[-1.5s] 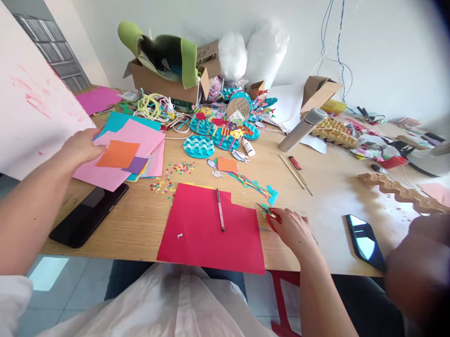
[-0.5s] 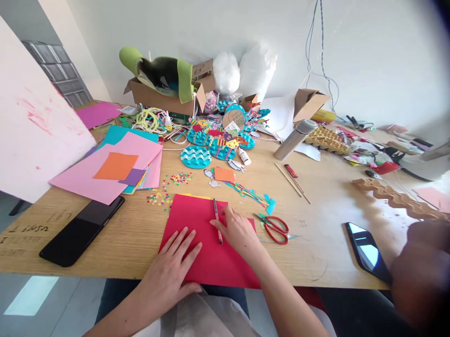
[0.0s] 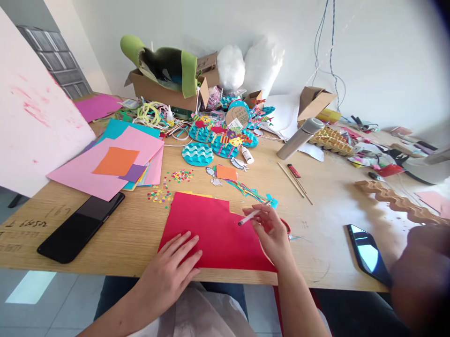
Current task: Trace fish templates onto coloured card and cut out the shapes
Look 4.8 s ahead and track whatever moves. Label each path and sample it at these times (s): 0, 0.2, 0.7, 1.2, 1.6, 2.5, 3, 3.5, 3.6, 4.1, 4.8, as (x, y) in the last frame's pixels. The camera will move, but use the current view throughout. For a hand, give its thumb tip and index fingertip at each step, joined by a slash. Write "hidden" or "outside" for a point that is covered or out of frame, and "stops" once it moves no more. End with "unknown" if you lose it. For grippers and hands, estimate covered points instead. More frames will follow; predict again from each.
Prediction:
white pen with dark ends: (253, 215) (263, 219) (255, 212) (228, 191) (227, 189) (234, 186) (236, 187) (244, 208) (244, 209) (266, 209) (268, 211)
red card sheet: (211, 234) (210, 233) (199, 236) (198, 241) (196, 239) stops
white paper fish template: (216, 182) (216, 182) (216, 182) (216, 182) (221, 189) (223, 190) (226, 190) (231, 219) stops
left hand: (195, 267)/(203, 252) (189, 265)/(201, 257) (179, 272)/(189, 263) (191, 279)/(188, 261) (214, 295)/(217, 250) (209, 285)/(210, 246) (210, 284)/(210, 246) (214, 289)/(211, 247) (213, 290)/(211, 244) (107, 211)/(85, 195) (110, 219)/(87, 201)
right hand: (252, 218)/(252, 210) (253, 215)/(259, 214) (247, 207)/(248, 207) (225, 192)/(220, 191) (226, 192)/(221, 190) (231, 194)/(227, 189) (233, 194)/(230, 187) (240, 220)/(238, 214) (239, 219)/(237, 213) (254, 210)/(255, 207) (254, 212)/(256, 207)

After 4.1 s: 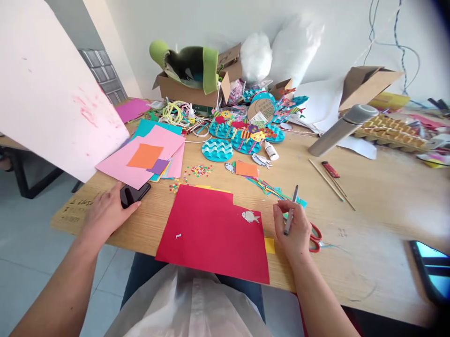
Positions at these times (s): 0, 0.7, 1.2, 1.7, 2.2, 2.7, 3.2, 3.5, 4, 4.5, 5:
white pen with dark ends: (291, 210) (292, 212) (293, 212) (292, 211) (272, 220) (275, 228) (277, 227) (278, 228) (293, 228) (278, 227) (278, 227)
left hand: (136, 197)/(121, 183) (139, 204)/(122, 188) (140, 211)/(123, 194) (138, 196)/(121, 185) (254, 246)/(254, 231) (255, 240)/(254, 224) stops
right hand: (275, 209)/(277, 205) (276, 210)/(279, 206) (276, 210)/(279, 206) (277, 211)/(280, 205) (267, 218)/(261, 216) (270, 224)/(261, 220) (270, 224)/(262, 217) (271, 224)/(262, 217) (282, 223)/(276, 216) (271, 224)/(262, 217) (272, 224)/(263, 218)

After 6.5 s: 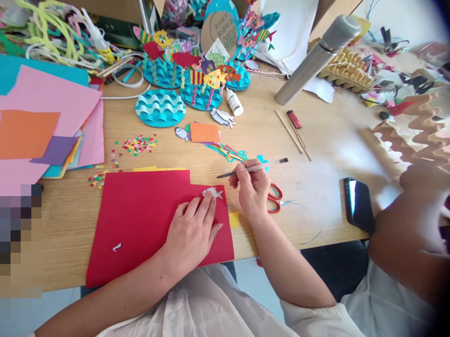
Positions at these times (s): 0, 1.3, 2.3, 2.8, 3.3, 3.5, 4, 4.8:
white pen with dark ends: (252, 168) (250, 170) (227, 178) (226, 178) (229, 175) (232, 174) (236, 172) (238, 172)
right hand: (239, 163)/(238, 173) (235, 167)/(234, 175) (213, 180)/(215, 185) (212, 181)/(214, 186) (217, 177)/(218, 182) (219, 175)/(221, 181) (223, 173)/(224, 179) (225, 173)/(226, 180)

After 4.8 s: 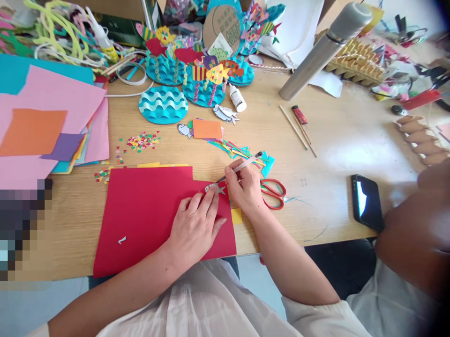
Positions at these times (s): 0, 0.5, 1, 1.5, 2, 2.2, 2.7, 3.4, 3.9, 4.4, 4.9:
white pen with dark ends: (240, 168) (241, 168) (242, 168) (242, 169) (241, 169) (241, 169) (241, 169) (243, 168) (251, 179) stops
left hand: (220, 215)/(218, 194) (221, 215)/(219, 193) (220, 216)/(218, 194) (221, 216)/(218, 194) (222, 215)/(219, 193) (222, 216)/(219, 194) (222, 215)/(221, 192) (224, 214)/(221, 191) (226, 208)/(222, 192) stops
right hand: (227, 169)/(228, 176) (228, 170)/(230, 177) (229, 170)/(231, 177) (229, 170)/(231, 177) (228, 172)/(231, 178) (229, 172)/(232, 179) (228, 176)/(231, 180) (232, 175)/(235, 181) (236, 181)/(239, 185) stops

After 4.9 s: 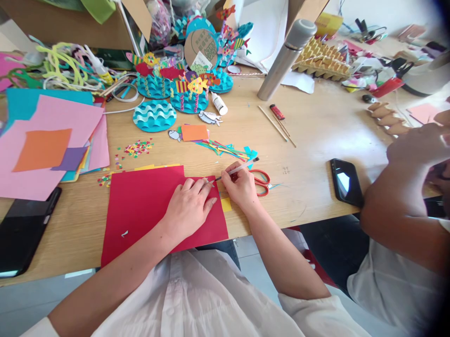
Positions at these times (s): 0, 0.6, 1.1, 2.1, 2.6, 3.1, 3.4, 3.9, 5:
white pen with dark ends: (236, 169) (234, 172) (235, 172) (228, 180) (229, 176) (209, 170) stops
left hand: (214, 198)/(211, 185) (214, 198)/(211, 184) (214, 198)/(211, 183) (214, 201)/(210, 185) (213, 205)/(208, 188) (211, 206)/(206, 200) stops
right hand: (222, 174)/(226, 177) (220, 176)/(224, 179) (221, 177)/(226, 181) (217, 176)/(214, 177) (216, 175)/(214, 176) (199, 170)/(202, 176) (200, 170)/(203, 177) (198, 172)/(201, 178) (197, 175)/(199, 181)

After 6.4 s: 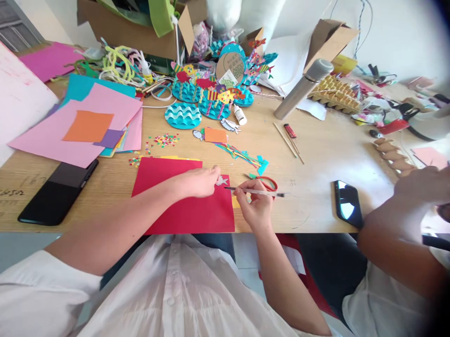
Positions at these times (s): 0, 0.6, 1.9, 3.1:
white pen with dark ends: (255, 192) (232, 194) (234, 191) (240, 190)
left hand: (208, 186)/(216, 181) (216, 181)/(214, 177) (204, 183)/(213, 179) (203, 185)/(214, 186)
right hand: (238, 189)/(239, 191) (224, 192)/(222, 192) (227, 190)/(227, 192) (228, 188)/(228, 190)

